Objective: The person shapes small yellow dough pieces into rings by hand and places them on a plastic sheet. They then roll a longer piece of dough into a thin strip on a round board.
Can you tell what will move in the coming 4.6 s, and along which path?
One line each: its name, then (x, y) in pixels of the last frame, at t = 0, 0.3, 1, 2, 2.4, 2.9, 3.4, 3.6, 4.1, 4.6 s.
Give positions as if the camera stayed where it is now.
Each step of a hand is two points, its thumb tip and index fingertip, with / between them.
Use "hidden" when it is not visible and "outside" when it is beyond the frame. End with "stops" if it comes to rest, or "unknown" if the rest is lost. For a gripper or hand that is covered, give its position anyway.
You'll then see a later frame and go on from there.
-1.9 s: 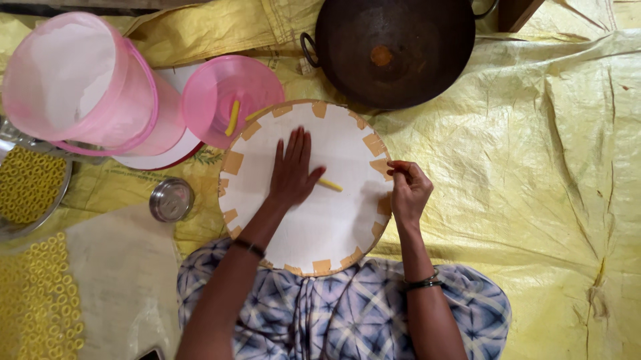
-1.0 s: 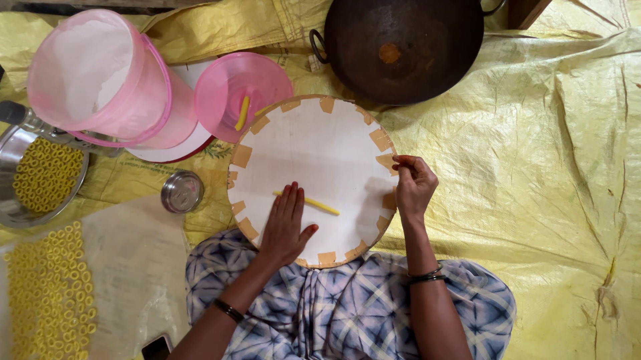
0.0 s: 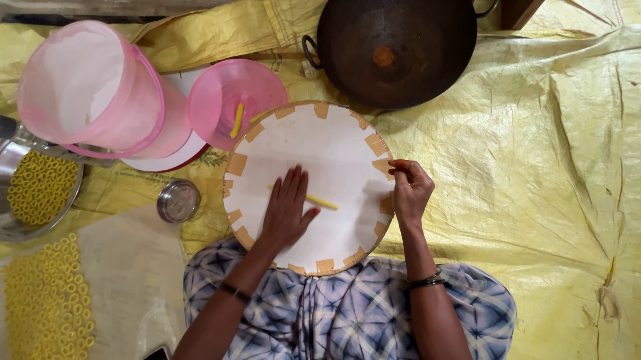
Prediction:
yellow dough strip: (303, 197) (302, 202) (312, 179) (312, 172) (304, 202) (314, 162) (307, 206) (309, 197) (315, 165) (311, 208)
left hand: (319, 209)/(303, 172) (313, 219)/(301, 182) (318, 169)/(306, 136) (352, 154)/(337, 120) (351, 221)/(337, 182) (373, 128)/(352, 94) (358, 232)/(349, 194) (364, 212)/(352, 174) (376, 137)/(357, 104) (367, 228)/(352, 190)

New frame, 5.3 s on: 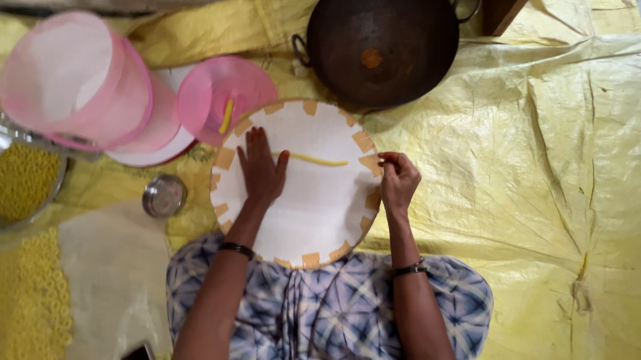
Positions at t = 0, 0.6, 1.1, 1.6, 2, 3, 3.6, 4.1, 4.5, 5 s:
yellow dough strip: (302, 157) (309, 152) (322, 155) (321, 136) (318, 166) (324, 156) (319, 178) (320, 170) (318, 185) (318, 163)
left hand: (288, 151)/(259, 126) (291, 172)/(262, 151) (302, 176)/(270, 160) (302, 177)/(269, 163) (296, 174)/(269, 160) (251, 154)/(259, 130) (251, 144)/(264, 121) (249, 143)/(265, 120) (249, 143)/(263, 120) (236, 141)/(253, 119)
right hand: (390, 163)/(382, 154) (383, 165)/(378, 157) (348, 174)/(354, 150) (316, 115)/(326, 90) (313, 177)/(320, 147) (305, 129)/(316, 104) (296, 163)/(304, 136) (291, 151)/(296, 124) (286, 181)/(292, 154) (280, 141)/(283, 113)

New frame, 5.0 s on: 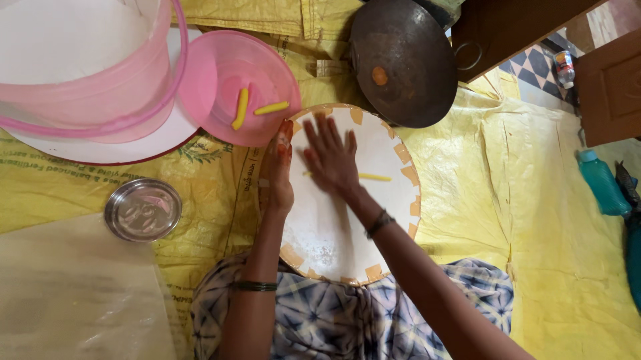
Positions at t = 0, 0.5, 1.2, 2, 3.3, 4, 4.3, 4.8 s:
yellow dough strip: (348, 175) (349, 193) (350, 203) (343, 168) (344, 203) (340, 170) (339, 169) (342, 179)
left hand: (279, 145)/(282, 120) (282, 147)/(287, 120) (276, 148)/(281, 123) (278, 149)/(281, 124) (284, 155)/(282, 126) (288, 153)/(285, 128) (324, 171)/(324, 151) (344, 184)/(342, 176)
right hand: (306, 148)/(308, 118) (307, 181)/(312, 150) (300, 207)/(301, 175) (333, 130)/(339, 104) (358, 202)/(357, 176) (357, 154)/(361, 129) (347, 177)/(346, 168) (355, 181)/(356, 177)

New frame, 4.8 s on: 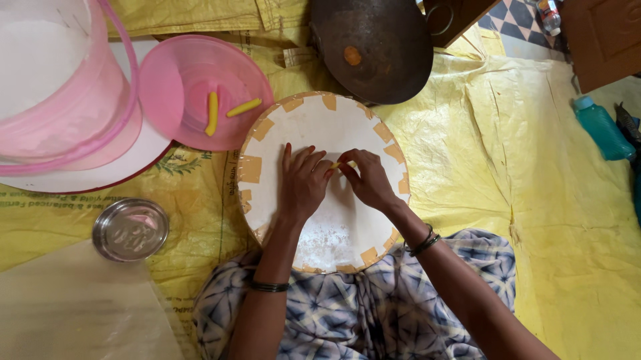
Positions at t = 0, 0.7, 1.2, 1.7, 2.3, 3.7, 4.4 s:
yellow dough strip: (329, 167) (318, 169) (312, 167) (327, 166) (337, 168) (340, 198) (343, 187)
left hand: (331, 171)/(328, 164) (315, 157)/(312, 142) (287, 144)/(278, 129) (276, 142)/(270, 129) (270, 146)/(264, 122) (271, 147)/(268, 123) (269, 147)/(269, 123)
right hand: (342, 167)/(343, 162) (351, 89)/(343, 84) (341, 143)/(340, 137) (348, 169)/(347, 165) (305, 134)/(313, 103) (303, 209)/(303, 174) (320, 174)/(321, 143)

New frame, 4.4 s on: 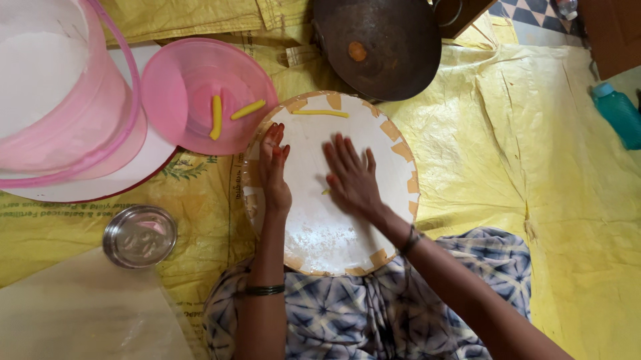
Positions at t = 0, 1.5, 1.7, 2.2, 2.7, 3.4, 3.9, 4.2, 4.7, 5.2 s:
yellow dough strip: (351, 188) (347, 173) (347, 161) (352, 206) (348, 161) (355, 186) (352, 171) (358, 200) (348, 160) (355, 200)
right hand: (327, 174)/(328, 142) (341, 138)/(344, 110) (344, 112)/(348, 85) (352, 205)/(350, 175) (334, 116)/(340, 87) (326, 187)/(323, 154) (301, 161)/(300, 130) (325, 228)/(319, 193) (299, 128)/(299, 95) (329, 214)/(327, 180)

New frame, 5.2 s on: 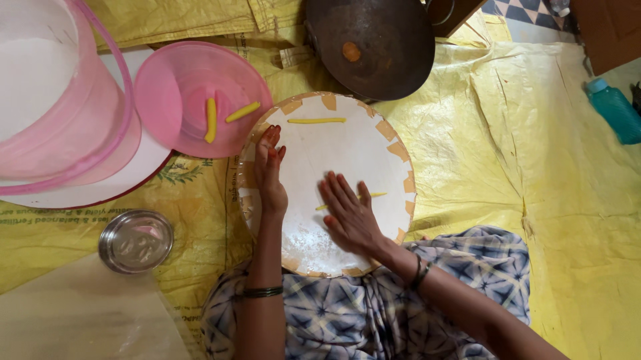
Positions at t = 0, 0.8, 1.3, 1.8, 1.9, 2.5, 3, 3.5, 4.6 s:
yellow dough strip: (352, 200) (346, 178) (350, 185) (346, 176) (348, 185) (344, 163) (355, 204) (346, 165) (345, 168)
right hand: (326, 215)/(323, 181) (325, 152)/(329, 121) (330, 167)/(331, 137) (313, 155)/(316, 122) (316, 181)/(314, 146) (313, 118)/(319, 86) (352, 197)/(349, 168) (328, 115)/(336, 85) (294, 142)/(296, 109)

